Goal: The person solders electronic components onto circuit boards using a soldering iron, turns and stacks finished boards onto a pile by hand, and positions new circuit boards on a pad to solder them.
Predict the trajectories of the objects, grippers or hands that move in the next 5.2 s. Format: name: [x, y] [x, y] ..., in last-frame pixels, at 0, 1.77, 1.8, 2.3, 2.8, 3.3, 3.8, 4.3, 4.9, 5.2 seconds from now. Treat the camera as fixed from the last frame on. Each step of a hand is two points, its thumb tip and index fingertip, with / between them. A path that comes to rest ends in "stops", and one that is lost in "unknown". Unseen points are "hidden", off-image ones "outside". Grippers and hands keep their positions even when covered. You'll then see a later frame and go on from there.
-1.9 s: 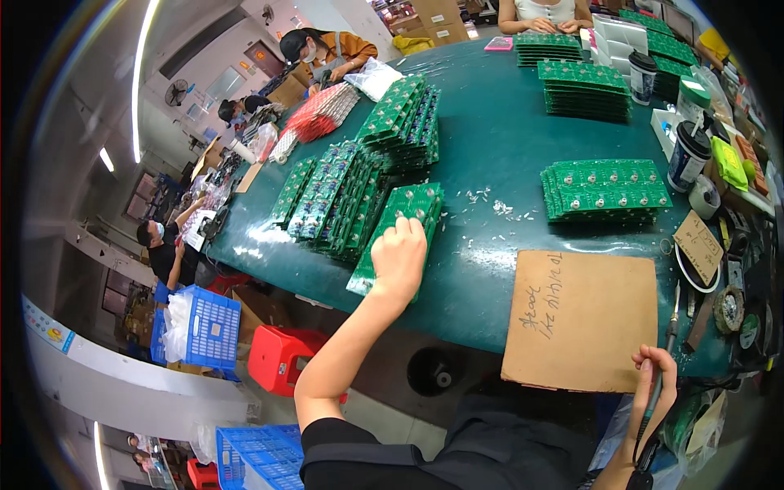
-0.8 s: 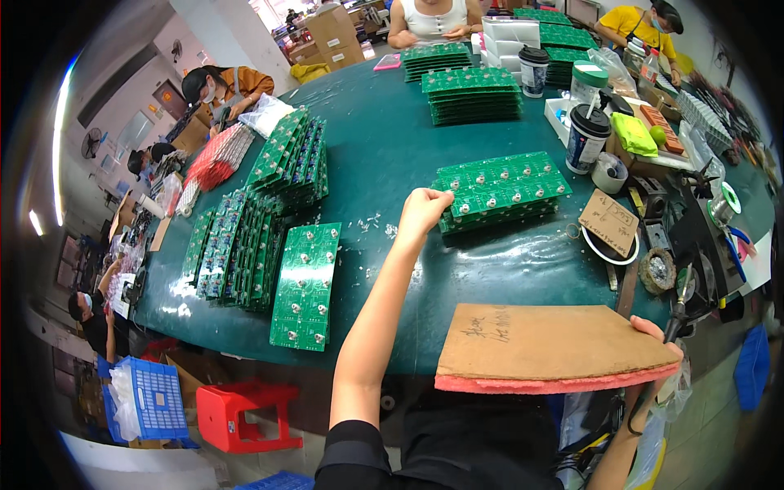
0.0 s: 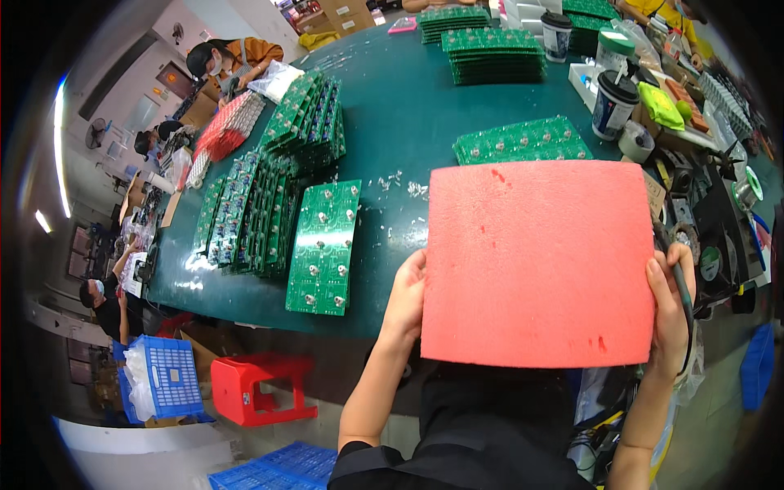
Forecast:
cardboard pad with red foam backing: [537, 265] [526, 287] stops
soldering iron: [671, 257] [637, 267] [632, 265] [514, 318] [500, 315] [511, 310] [545, 315] [541, 313] stops
thin solder wire: hidden hidden hidden [450, 267] [453, 265] [461, 268] [487, 261] stops
left hand: [446, 261]/[448, 248] [437, 275]/[445, 266] [434, 269]/[441, 262] [453, 267]/[449, 261] [461, 265]/[456, 260] [464, 268]/[460, 262] [473, 261]/[474, 256] [488, 268]/[486, 260] stops
right hand: [652, 265]/[669, 263] [612, 299]/[614, 293] [612, 302]/[613, 291] [513, 330]/[523, 308] [498, 330]/[503, 305] [510, 321]/[514, 298] [546, 328]/[554, 307] [540, 326]/[547, 305] stops

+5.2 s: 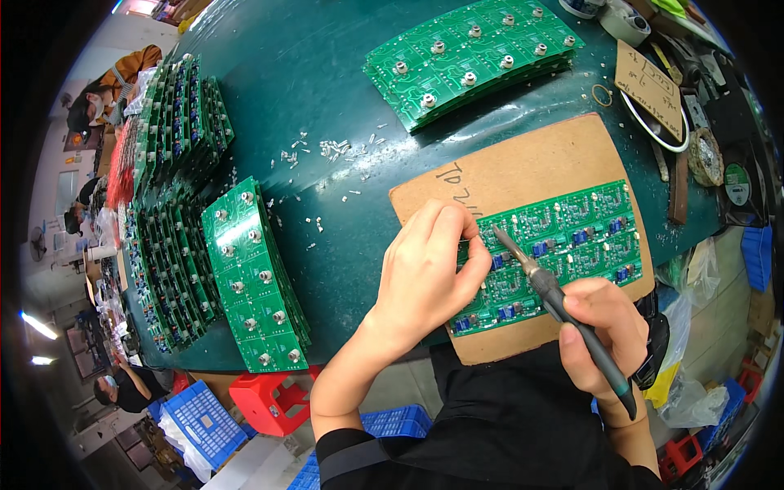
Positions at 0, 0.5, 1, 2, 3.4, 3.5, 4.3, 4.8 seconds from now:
soldering iron: [561, 309] [556, 305] [605, 285] [573, 296] [648, 279] [644, 277] [641, 266] [666, 257]
thin solder wire: [472, 238] [489, 225] [482, 227] [468, 232] hidden hidden [569, 200] [595, 199]
left hand: [470, 240]/[466, 233] [475, 232]/[471, 226] [477, 234]/[476, 227] [464, 241]/[461, 233] [515, 220]/[528, 211] [535, 216]/[542, 208] [556, 206]/[562, 200] [587, 202]/[590, 189]
right hand: [563, 325]/[571, 302] [558, 319]/[563, 295] [607, 309]/[615, 284] [579, 311]/[584, 285] [652, 296]/[656, 276] [648, 293]/[653, 274] [645, 282]/[648, 260] [670, 273]/[672, 255]

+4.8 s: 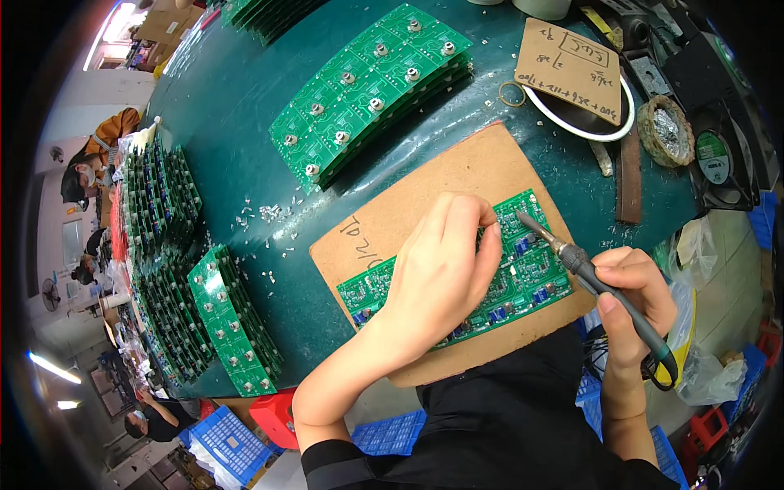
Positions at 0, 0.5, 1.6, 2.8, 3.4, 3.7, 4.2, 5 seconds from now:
soldering iron: [593, 278] [600, 267] [450, 401] [482, 388] [481, 382] [480, 377] [516, 366] [563, 355]
thin solder wire: [495, 224] [511, 209] [366, 332] [387, 322] [412, 314] [413, 312] [441, 299] hidden
left hand: [488, 229]/[484, 217] [498, 216]/[495, 208] [360, 333]/[359, 333] [378, 328]/[372, 324] [400, 314]/[397, 315] [400, 311]/[398, 312] [431, 300]/[428, 300] [433, 301]/[436, 295]
right hand: [599, 297]/[602, 273] [603, 289]/[603, 263] [461, 411]/[455, 397] [489, 400]/[490, 384] [484, 391]/[476, 379] [491, 389]/[485, 372] [520, 377]/[518, 360] [570, 373]/[571, 351]

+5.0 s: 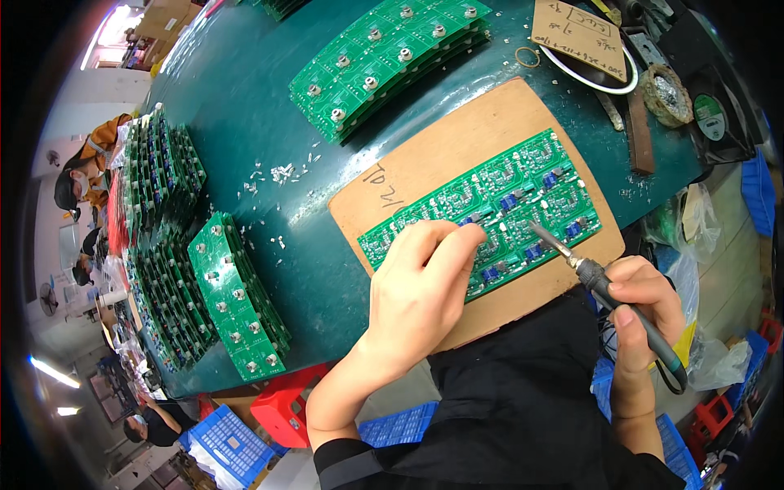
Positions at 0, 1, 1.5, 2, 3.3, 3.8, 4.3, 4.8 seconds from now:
soldering iron: [605, 292] [618, 275] [632, 256] [638, 253] [671, 240] [659, 252] [646, 252] [671, 192]
green circuit board panel: [485, 219] [485, 219] [485, 219] [485, 219] [485, 247] [462, 256] [452, 284] [187, 289]
left hand: [465, 248]/[470, 238] [497, 223]/[506, 215] [536, 207]/[541, 198] [537, 201]/[547, 197] [364, 239]/[353, 227] [349, 247]/[340, 228] [367, 278]/[353, 255] [176, 330]/[183, 339]
right hand: [615, 310]/[612, 287] [628, 291]/[626, 266] [640, 270]/[636, 248] [645, 269]/[639, 247] [610, 281]/[628, 255] [574, 307]/[601, 294] [565, 317]/[588, 305] [651, 207]/[646, 180]

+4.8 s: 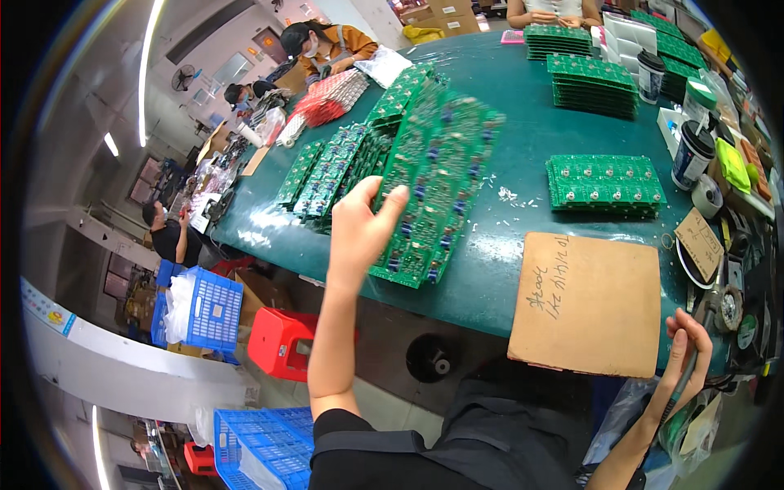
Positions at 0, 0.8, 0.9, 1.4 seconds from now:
soldering iron: [696, 331] [676, 324] [676, 327] [660, 359]
green circuit board panel: [435, 186] [412, 219] [409, 216] [431, 202]
left hand: [404, 194]/[393, 203] [456, 235]/[442, 202] [434, 230]/[428, 199] [441, 230]/[439, 212]
right hand: [682, 335]/[686, 319] [657, 336]/[657, 324] [649, 343]/[654, 334] [639, 378]/[648, 372]

